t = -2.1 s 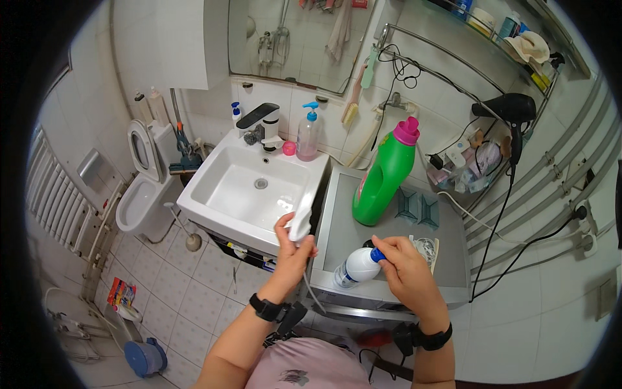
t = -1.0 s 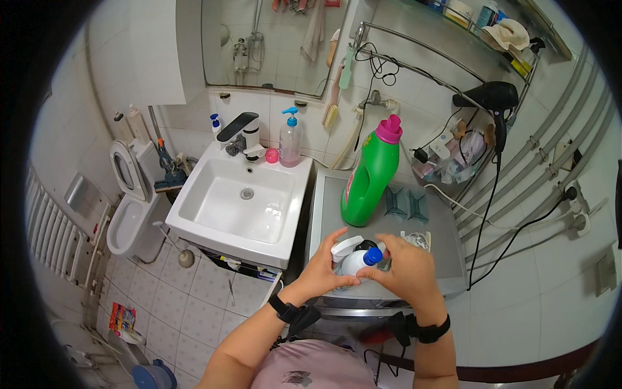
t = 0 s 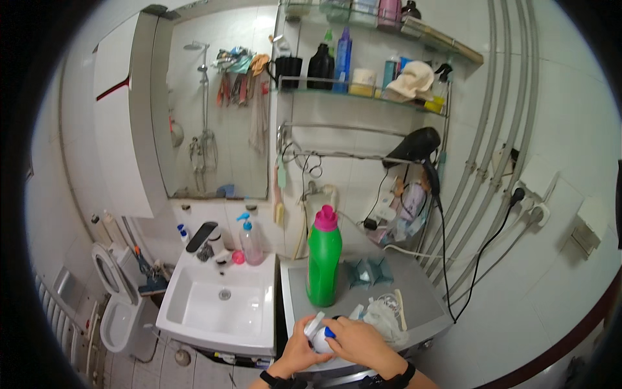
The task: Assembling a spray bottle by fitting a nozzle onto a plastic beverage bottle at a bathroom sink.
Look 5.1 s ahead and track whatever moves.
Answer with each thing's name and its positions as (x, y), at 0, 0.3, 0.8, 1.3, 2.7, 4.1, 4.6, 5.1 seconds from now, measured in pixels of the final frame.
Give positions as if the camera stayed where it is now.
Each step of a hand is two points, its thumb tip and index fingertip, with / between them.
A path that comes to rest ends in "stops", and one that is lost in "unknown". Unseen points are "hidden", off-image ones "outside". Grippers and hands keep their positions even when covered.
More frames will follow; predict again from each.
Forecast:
white trigger spray nozzle with tube: (313, 325) (314, 322) (311, 322) (299, 314) hidden hidden hidden hidden
left hand: (334, 353)/(314, 316) (336, 350)/(314, 310) (334, 352)/(315, 312) (329, 351)/(302, 309) unknown

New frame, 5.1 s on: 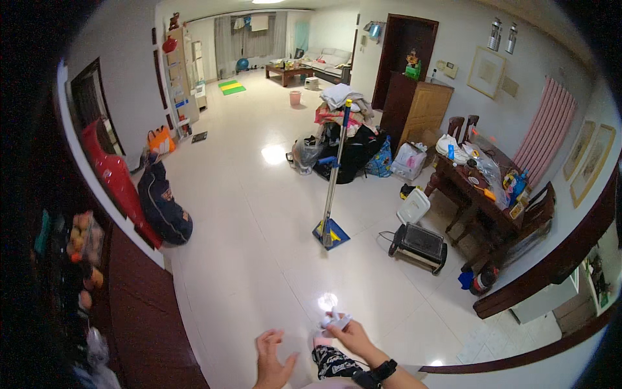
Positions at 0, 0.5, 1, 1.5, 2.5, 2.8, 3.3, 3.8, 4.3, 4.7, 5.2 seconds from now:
white trigger spray nozzle with tube: (335, 322) (404, 269) hidden hidden hidden hidden hidden hidden hidden hidden hidden
left hand: (297, 353)/(282, 332) (263, 244)/(258, 229) (320, 204)/(326, 195) (401, 309)/(410, 306) unknown
right hand: (330, 323)/(327, 314) (397, 266)/(400, 269) (405, 328)/(413, 330) outside unknown

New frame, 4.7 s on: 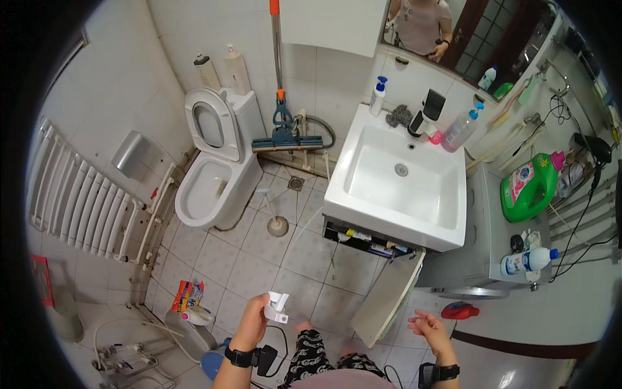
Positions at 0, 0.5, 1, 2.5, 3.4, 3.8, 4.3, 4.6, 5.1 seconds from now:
white trigger spray nozzle with tube: (276, 307) (335, 230) (433, 138) (422, 230) outside outside (559, 379) hidden hidden
left hand: (265, 291)/(280, 300) (329, 210)/(337, 223) (433, 122)/(421, 137) (430, 216)/(423, 233) outside (540, 386)/outside (565, 376)/(561, 382) unknown
right hand: (419, 317)/(416, 311) (442, 227)/(443, 218) (444, 119)/(447, 116) (422, 329)/(422, 329) outside (538, 378)/(539, 370) outside/(549, 388) unknown

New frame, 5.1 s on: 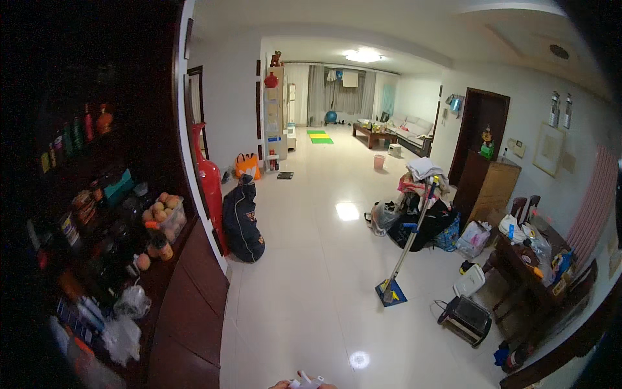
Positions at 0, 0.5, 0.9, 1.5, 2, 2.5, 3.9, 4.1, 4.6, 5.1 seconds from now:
white trigger spray nozzle with tube: (305, 381) (338, 235) (320, 186) (336, 160) (313, 145) (297, 145) (208, 152) (187, 156) (168, 170) (156, 178)
left hand: outside/(303, 387) (332, 237)/(334, 235) (316, 184)/(317, 185) (316, 160)/(316, 162) (284, 154)/(284, 156) (266, 146)/(266, 147) (203, 157)/(203, 159) (198, 161)/(198, 163) (188, 180)/(189, 182) (172, 172)/(173, 177)
right hand: outside (337, 240)/(333, 241) (321, 190)/(318, 192) (334, 161)/(332, 163) (311, 144)/(311, 146) (294, 145)/(293, 147) (205, 153)/(204, 154) (187, 156)/(185, 158) (167, 170)/(166, 173) (159, 176)/(159, 179)

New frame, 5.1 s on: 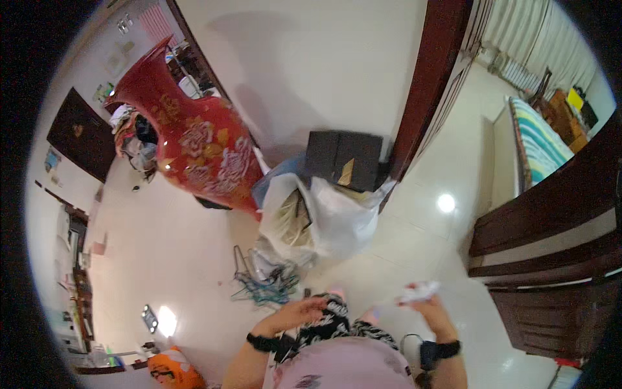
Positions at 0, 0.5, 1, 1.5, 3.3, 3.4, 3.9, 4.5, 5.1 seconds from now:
white trigger spray nozzle with tube: (418, 293) (331, 239) (326, 205) hidden hidden hidden hidden (475, 56) (464, 30)
left hand: (315, 311)/(318, 298) (329, 272)/(327, 257) (326, 217)/(319, 207) (329, 193)/(324, 188) (456, 175)/(452, 176) (481, 157)/(476, 157) (492, 101)/(489, 103) (479, 56)/(477, 58) (463, 28)/(462, 30)
right hand: (403, 304)/(401, 288) (336, 243)/(327, 244) (335, 224)/(330, 227) (371, 193)/(363, 200) (482, 175)/(472, 177) (503, 169)/(496, 170) (506, 113)/(499, 115) (507, 85)/(505, 87) (468, 36)/(464, 37)

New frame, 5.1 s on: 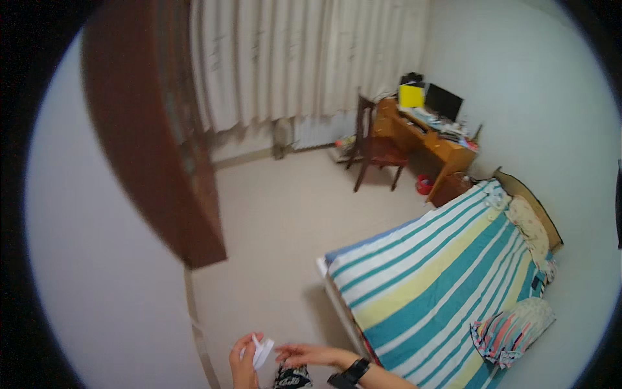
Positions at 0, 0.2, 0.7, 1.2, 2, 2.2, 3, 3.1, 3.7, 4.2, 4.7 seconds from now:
white trigger spray nozzle with tube: (261, 351) (267, 254) (310, 145) (363, 130) (449, 140) (458, 143) (492, 147) (493, 148) hidden hidden hidden
clear plastic beverage bottle: (464, 125) (464, 125) (464, 125) (464, 125) (464, 125) (464, 125) (464, 125) (464, 125) (473, 120) (473, 121) (482, 113)
left hand: (251, 342)/(254, 336) (265, 243)/(269, 243) (309, 152)/(309, 149) (326, 106)/(325, 109) (414, 105)/(415, 108) (426, 107)/(426, 108) (470, 100)/(469, 100) (474, 102)/(473, 102) (479, 114)/(474, 108) (478, 115)/(474, 110) (485, 106)/(483, 98)
right hand: (287, 357)/(276, 349) (276, 263)/(267, 264) (311, 142)/(306, 144) (364, 129)/(363, 131) (450, 138)/(451, 142) (459, 141)/(460, 145) (492, 146)/(492, 148) (494, 147)/(494, 149) (491, 145)/(490, 147) (482, 142)/(482, 144) (488, 145)/(488, 147)

